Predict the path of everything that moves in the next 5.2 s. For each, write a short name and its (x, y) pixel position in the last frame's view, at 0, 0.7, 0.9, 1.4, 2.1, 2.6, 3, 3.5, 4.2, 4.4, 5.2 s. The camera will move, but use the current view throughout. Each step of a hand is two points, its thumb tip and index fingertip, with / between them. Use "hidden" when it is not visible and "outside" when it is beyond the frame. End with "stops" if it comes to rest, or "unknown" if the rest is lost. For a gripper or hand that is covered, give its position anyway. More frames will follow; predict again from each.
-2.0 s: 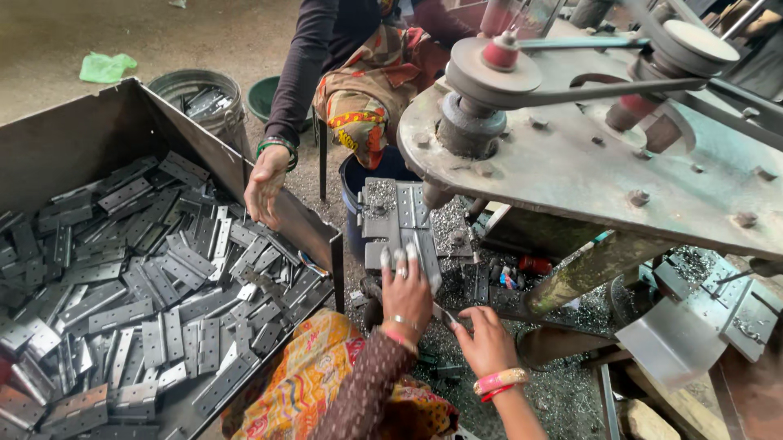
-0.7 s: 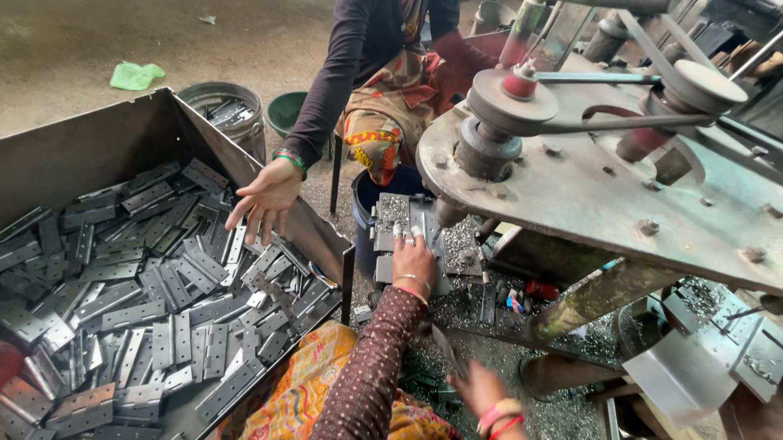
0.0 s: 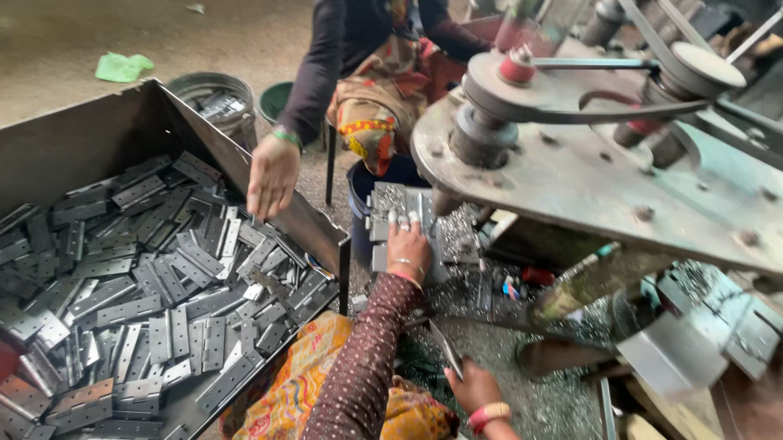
metal lever handle: (447, 350) (443, 354) (443, 331) (450, 337) (448, 334) (441, 360) (444, 338) (445, 342) (442, 358) (442, 350) (458, 347)
steel hinge: (420, 213) (420, 218) (422, 236) (418, 268) (425, 254) (421, 251) (420, 246) (422, 238) (421, 225) (419, 222) (431, 209)
left hand: (422, 245)/(416, 241) (418, 249)/(415, 244) (420, 272)/(418, 268) (434, 277)/(433, 269) (443, 269)/(420, 246) (430, 265)/(419, 251) (424, 270)/(415, 262) (432, 259)/(418, 254) (423, 256)/(418, 247) (423, 258)/(419, 254) (440, 251)/(435, 248)
right hand: (446, 377)/(458, 376) (438, 377)/(454, 379) (458, 344)/(472, 335) (466, 334)/(482, 321) (462, 337)/(474, 327) (441, 376)/(458, 376) (445, 369)/(460, 363) (446, 372)/(463, 367) (441, 376)/(457, 372) (443, 371)/(458, 369) (458, 366)/(472, 364)

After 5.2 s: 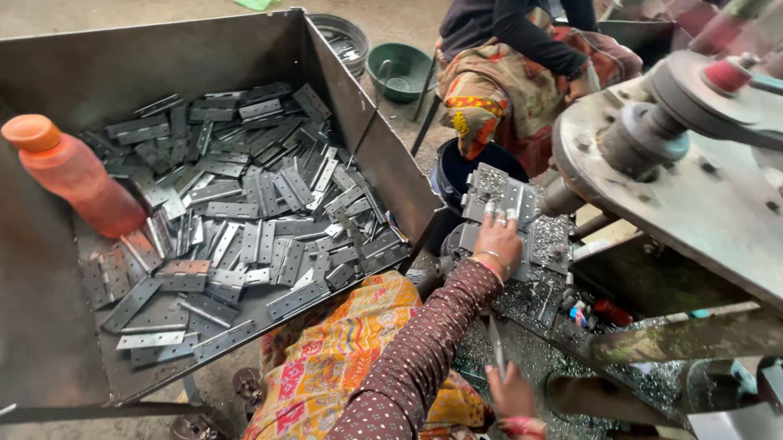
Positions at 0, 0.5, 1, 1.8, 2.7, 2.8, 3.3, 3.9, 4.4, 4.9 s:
metal lever handle: (497, 347) (522, 345) (526, 359) (504, 339) (485, 351) (490, 342) (532, 351) (495, 332) (503, 336) (504, 327)
steel hinge: hidden hidden (286, 186) (502, 256) (498, 247) (500, 237) (539, 232) (510, 209) (510, 225) (510, 256)
left hand: (514, 248)/(508, 244) (348, 218)/(349, 194) (284, 209)/(287, 204) (499, 287)/(505, 269) (492, 267)/(491, 256) (493, 263)/(492, 250) (530, 259)/(527, 249) (497, 241)/(492, 234) (497, 258)/(494, 254) (513, 267)/(515, 263)
right hand: (492, 364)/(506, 368) (514, 370)/(527, 374) (513, 374)/(530, 378) (496, 356)/(515, 360) (480, 370)/(495, 374) (485, 367)/(502, 371) (523, 376)/(540, 381) (488, 359)/(505, 362) (501, 352)/(513, 353) (508, 335)/(520, 331)

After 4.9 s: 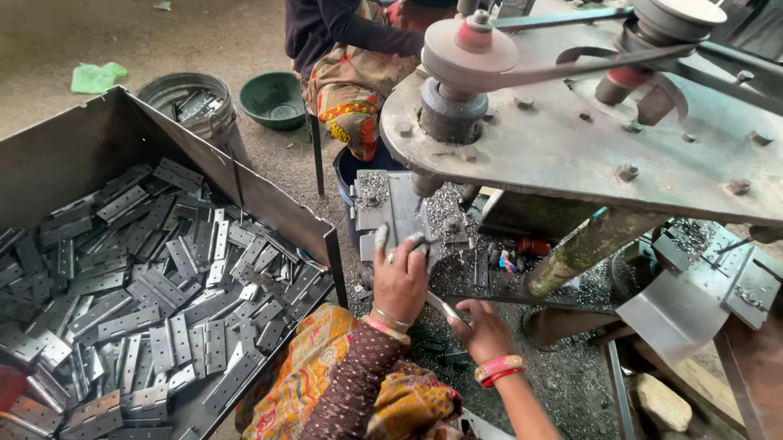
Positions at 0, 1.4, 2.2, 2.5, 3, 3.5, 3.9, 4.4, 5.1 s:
metal lever handle: (445, 310) (444, 333) (448, 322) (452, 333) (473, 312) (466, 314) (453, 314) (448, 332) (446, 324)
steel hinge: (410, 251) (412, 217) (407, 202) (406, 190) stops
steel hinge: hidden hidden hidden hidden hidden (229, 311) (400, 240) (414, 226) (416, 219)
left hand: (421, 257)/(420, 252) (417, 240)/(411, 230) (411, 237)/(409, 231) (419, 235)/(416, 233) (200, 322)/(164, 320) (243, 322)/(219, 306) (408, 259)/(392, 242) (418, 248)/(412, 236) (420, 248)/(411, 235)
right hand: (451, 317)/(462, 307) (449, 348)/(463, 342) (452, 343)/(465, 341) (453, 349)/(466, 345) (469, 335)/(488, 331) (467, 337)/(486, 333) (453, 337)/(473, 333) (450, 347)/(466, 343) (446, 350)/(460, 350)

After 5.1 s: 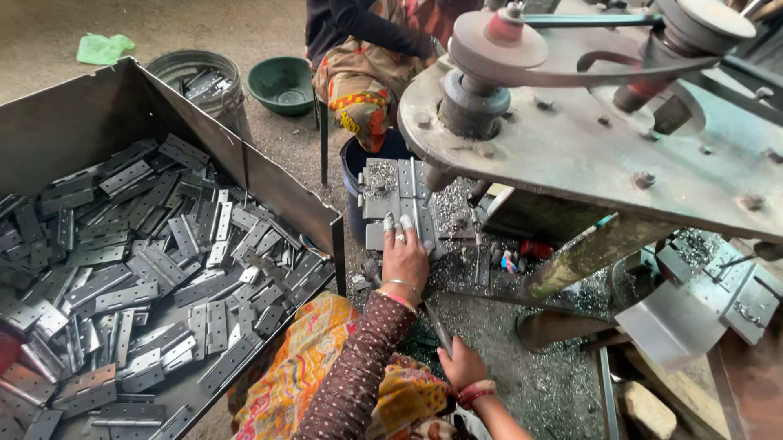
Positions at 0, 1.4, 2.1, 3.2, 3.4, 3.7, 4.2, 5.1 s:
steel hinge: (416, 221) (413, 194) (428, 270) (415, 232) (413, 227) (415, 229) (414, 220) (420, 195)
left hand: (419, 250)/(409, 236) (413, 224)/(408, 217) (418, 287)/(416, 271) (420, 257)/(413, 241) (416, 253)/(412, 243) (415, 249)/(412, 233) (414, 241)/(413, 233) (426, 234)/(423, 228)
right hand: (437, 353)/(450, 353) (442, 350)/(456, 353) (442, 334)/(462, 329) (442, 336)/(460, 337) (439, 351)/(451, 349) (445, 351)/(458, 349) stops

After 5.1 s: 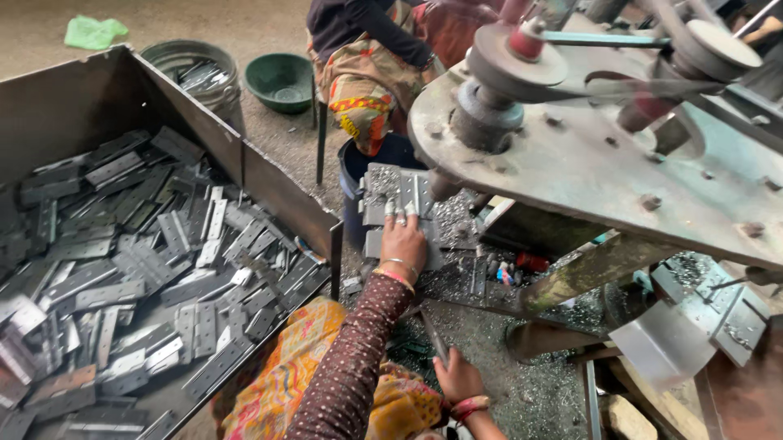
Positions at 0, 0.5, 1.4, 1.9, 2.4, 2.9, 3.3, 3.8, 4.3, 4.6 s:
metal lever handle: (434, 337) (460, 316) (441, 316) (440, 321) (431, 336) stops
steel hinge: hidden hidden (378, 236) (412, 245) (413, 229) (406, 214) (408, 217) (407, 206) (405, 196) (408, 202)
left hand: (419, 237)/(416, 230) (146, 314)/(133, 305) (380, 254)/(375, 234) (421, 273)/(409, 248) (416, 251)/(406, 232) (410, 239)/(402, 223) (409, 244)/(401, 229) (410, 234)/(403, 226) (406, 232)/(402, 223) (407, 237)/(402, 231)
right hand: (436, 357)/(448, 356) (452, 337)/(471, 331) (439, 339)/(459, 339) (437, 343)/(457, 343) (429, 361)/(442, 358) (425, 356)/(439, 355) (429, 353)/(444, 353) (433, 352)/(448, 351) (433, 354)/(448, 352) (432, 351)/(442, 347)

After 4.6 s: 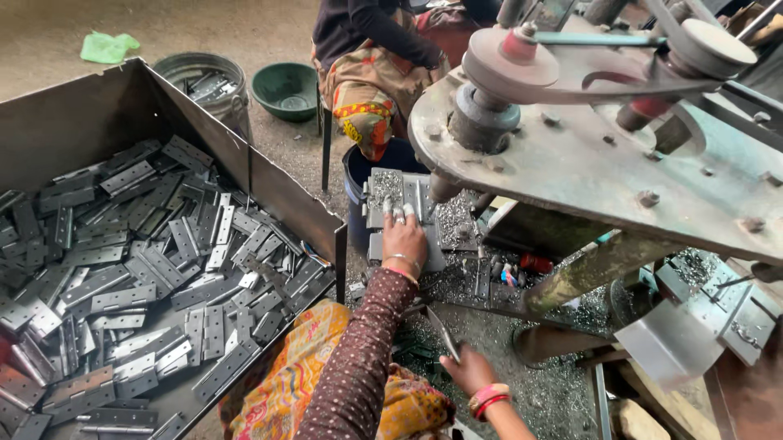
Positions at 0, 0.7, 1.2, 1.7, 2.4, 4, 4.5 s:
metal lever handle: (443, 334) (447, 316) (446, 317) (443, 335) (448, 329) hidden (467, 307)
steel hinge: (418, 203) (399, 230) (415, 250) (424, 228) (420, 215) (427, 203) (427, 203)
left hand: (418, 237)/(413, 231) (431, 249)/(429, 241) (424, 274)/(405, 252) (426, 252)/(418, 233) (420, 237)/(415, 227) (138, 346)/(94, 355) (202, 301)/(181, 287)
right hand: (444, 351)/(455, 347) (463, 322)/(470, 318) (463, 325)/(468, 323) (440, 355)/(453, 346) (448, 346)/(463, 347) unknown

